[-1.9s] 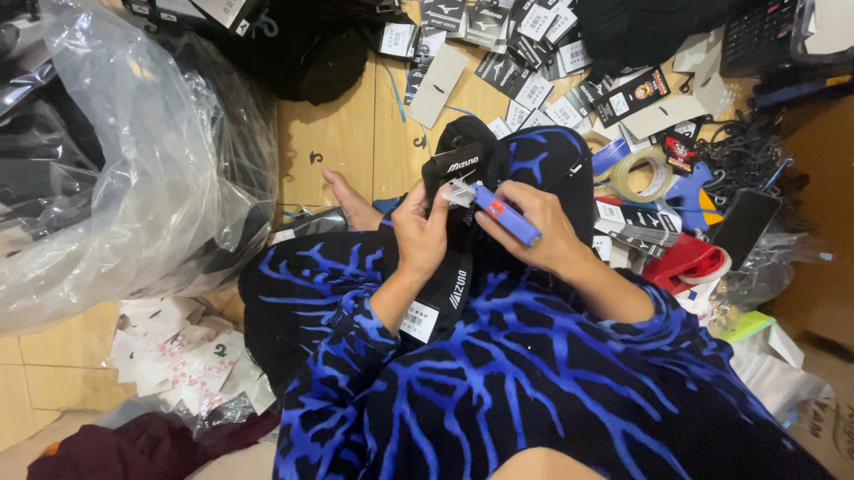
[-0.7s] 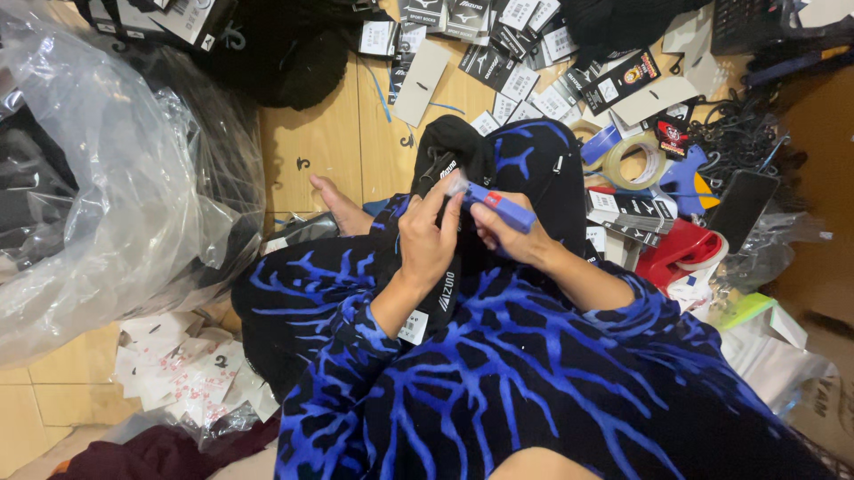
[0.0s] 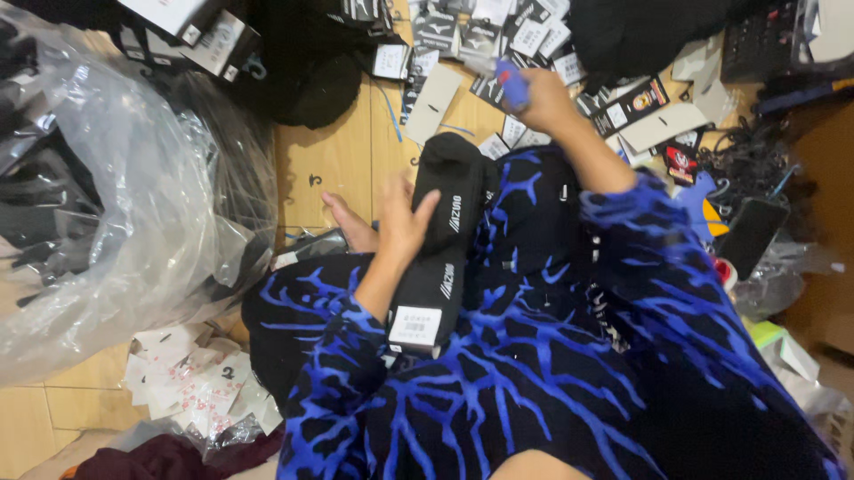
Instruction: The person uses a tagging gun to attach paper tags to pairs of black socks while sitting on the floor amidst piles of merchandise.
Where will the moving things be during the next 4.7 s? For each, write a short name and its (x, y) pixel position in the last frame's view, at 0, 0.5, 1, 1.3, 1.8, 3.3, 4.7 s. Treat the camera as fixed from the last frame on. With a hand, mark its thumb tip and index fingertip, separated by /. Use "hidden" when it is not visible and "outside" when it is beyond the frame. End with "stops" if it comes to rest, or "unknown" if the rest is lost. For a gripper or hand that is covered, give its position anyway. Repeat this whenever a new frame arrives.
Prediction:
blue tagging gun: (510, 84) (509, 78) (521, 212) (507, 205) (500, 230) (546, 70) (503, 190)
pair of black socks: (448, 197) (454, 190) (443, 196) (447, 206) (450, 205) (447, 278) (447, 278)
black paper sock tag: hidden (492, 82) (475, 212) (463, 231) (443, 199) (427, 320) (427, 320)
left hand: (437, 194)/(414, 171) (442, 201)/(429, 192) (474, 215)/(463, 197) (462, 226)/(451, 200) (433, 197)/(434, 194) (435, 187)/(417, 179) (465, 215)/(450, 184)
right hand: (506, 106)/(511, 96) (520, 102)/(515, 88) (486, 214)/(489, 194) (478, 223)/(492, 193) (476, 235)/(494, 228) (538, 91)/(550, 79) (475, 212)/(482, 180)

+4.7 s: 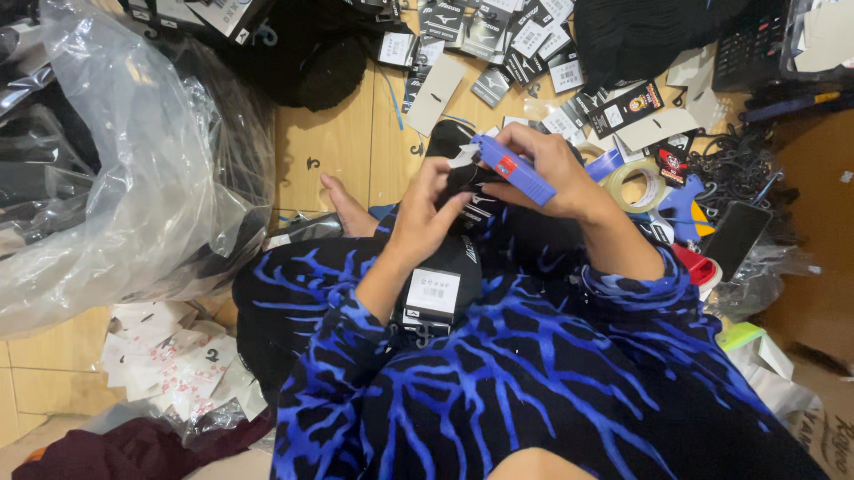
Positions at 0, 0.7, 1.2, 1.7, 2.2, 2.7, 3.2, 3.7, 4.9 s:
blue tagging gun: (512, 169) (493, 198) (501, 197) (578, 164) (532, 134) (507, 53) (514, 88) (563, 90) (526, 171)
pair of black socks: (455, 180) (454, 181) (455, 173) (457, 180) (433, 232) (438, 284) stops
pair of black socks: hidden hidden hidden hidden (453, 151) (453, 172) (459, 177) (468, 188) (459, 197)
black paper sock tag: (478, 197) (460, 166) (457, 162) (437, 172) (441, 213) (420, 324) stops
black paper sock tag: hidden hidden hidden hidden hidden hidden hidden (531, 165) (478, 199)
left hand: (472, 195)/(459, 163) (440, 181)/(443, 172) (466, 187)/(473, 167) (433, 178)/(414, 139) (425, 196)/(439, 190) (455, 189)/(442, 195) (439, 195)/(435, 188) (471, 183)/(464, 158) (464, 199)/(463, 188)
right hand: (483, 190)/(492, 158) (474, 202)/(490, 201) (472, 205)/(488, 217) (534, 191)/(542, 201) (496, 147)/(499, 139) (518, 78)/(514, 55) (512, 101)/(518, 91) (523, 128)/(520, 108) (486, 189)/(494, 166)

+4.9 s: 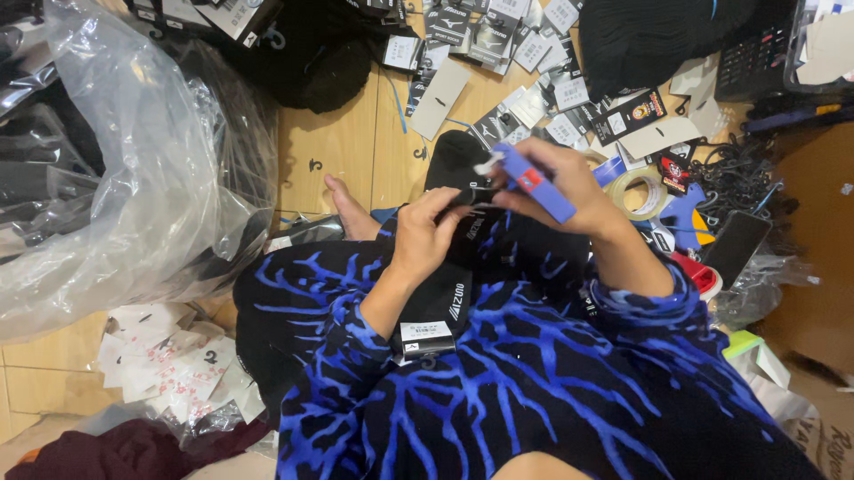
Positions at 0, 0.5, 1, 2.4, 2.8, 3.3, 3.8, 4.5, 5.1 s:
blue tagging gun: (532, 183) (496, 213) (496, 199) (484, 118) (577, 63) (552, 162) (527, 174) (494, 191) (502, 193)
pair of black socks: (463, 207) (459, 200) (463, 199) (442, 279) stops
black paper sock tag: (480, 207) (444, 177) (461, 165) (437, 322) stops
black paper sock tag: hidden hidden hidden hidden (529, 81) (510, 182) (483, 196) (448, 163) (458, 161)
left hand: (468, 209)/(468, 197) (430, 183)/(429, 183) (458, 197)/(454, 170) (441, 195)/(426, 189) (444, 179)/(425, 161) (459, 184)/(457, 144) (470, 203)/(461, 173) (447, 177)/(444, 157) (464, 180)/(471, 162)
right hand: (491, 200)/(500, 177) (477, 219)/(486, 216) (476, 207)/(489, 217) (498, 130)/(499, 118) (535, 77)/(541, 67) (506, 159)/(518, 140) (495, 197)/(505, 166) (472, 199)/(488, 202) (472, 194)/(482, 217)

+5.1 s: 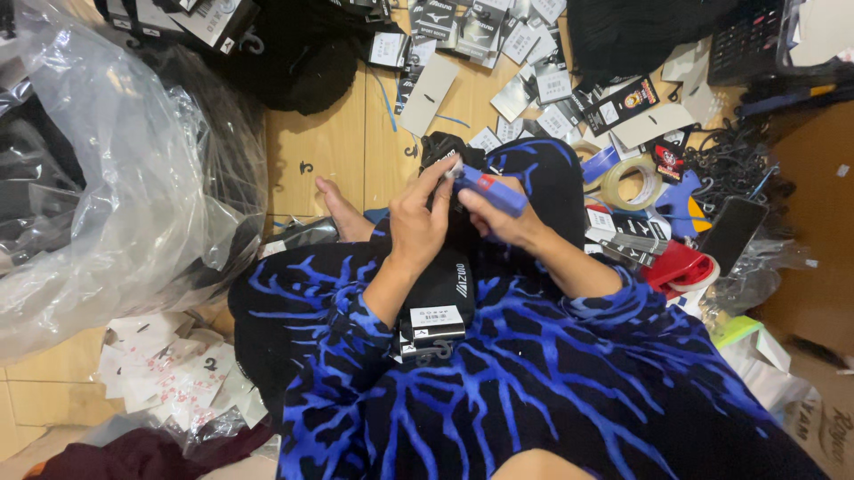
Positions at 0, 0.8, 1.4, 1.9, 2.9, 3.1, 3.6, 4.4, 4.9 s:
blue tagging gun: (491, 191) (521, 90) (594, 90) (502, 172) (491, 189) (489, 197) (548, 172) (543, 90) (648, 75)
pair of black socks: (450, 193) (444, 261) (444, 261) (444, 261) (444, 261) (444, 261) (444, 261) hidden hidden
pair of black socks: hidden (443, 187) (458, 178) (448, 193) (451, 184) (450, 182) (450, 182) (447, 251) (447, 251)
pair of black socks: hidden hidden hidden hidden hidden hidden hidden (445, 181) (456, 166)
black paper sock tag: (444, 160) (430, 302) (430, 302) (430, 302) (430, 302) (430, 302) (430, 302) hidden hidden
black paper sock tag: hidden (506, 104) (529, 123) (471, 197) (454, 160) (444, 159) (429, 165) (444, 283) (444, 283)
black paper sock tag: hidden hidden hidden hidden hidden hidden hidden (527, 99) (587, 96)
left hand: (451, 179)/(456, 162) (431, 190)/(420, 190) (459, 172)/(456, 152) (461, 201)/(451, 169) (456, 182)/(449, 158) (459, 181)/(464, 165) (417, 169)/(427, 143) (432, 192)/(419, 184) (459, 153)/(444, 126)
right hand: (460, 192)/(472, 215) (520, 115)/(529, 90) (532, 102)/(536, 90) (474, 193)/(486, 162) (468, 195)/(482, 200) (462, 205)/(481, 204) (514, 187)/(526, 208) (546, 110)/(552, 93) (586, 79)/(594, 65)

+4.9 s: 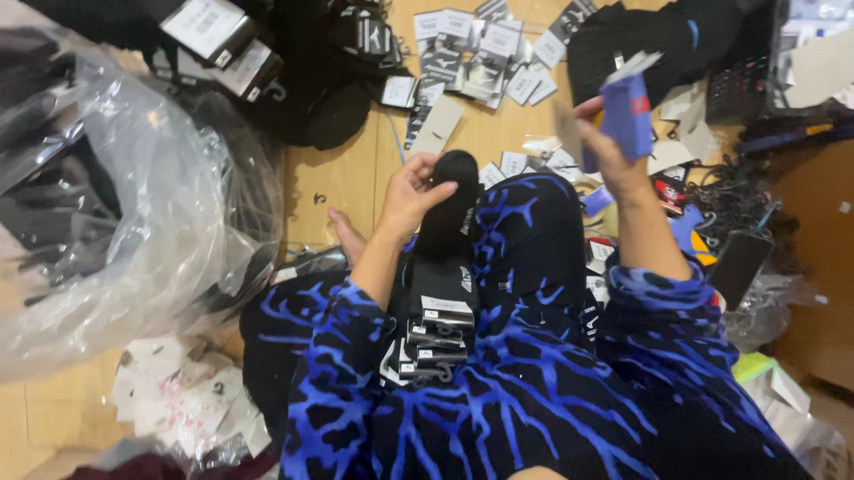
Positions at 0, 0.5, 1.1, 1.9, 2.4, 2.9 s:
blue tagging gun: (627, 113) (495, 200) (479, 223) (489, 212) (500, 209) (517, 225)
pair of black socks: (451, 200) (446, 225) (438, 217) (450, 216) (448, 215) (456, 222)
black paper sock tag: (571, 133) (455, 206) (432, 188) (444, 185) (449, 185) (455, 195)
left hand: (453, 188)/(438, 163) (441, 207)/(439, 191) (418, 190)/(419, 188) (448, 205)/(453, 182) (441, 201)/(442, 164) (440, 208)/(458, 199)
right hand: (569, 118)/(577, 105) (458, 218)/(467, 186) (458, 227)/(474, 220) (461, 215)/(471, 239) (479, 212)/(480, 231) (480, 228)/(482, 219)

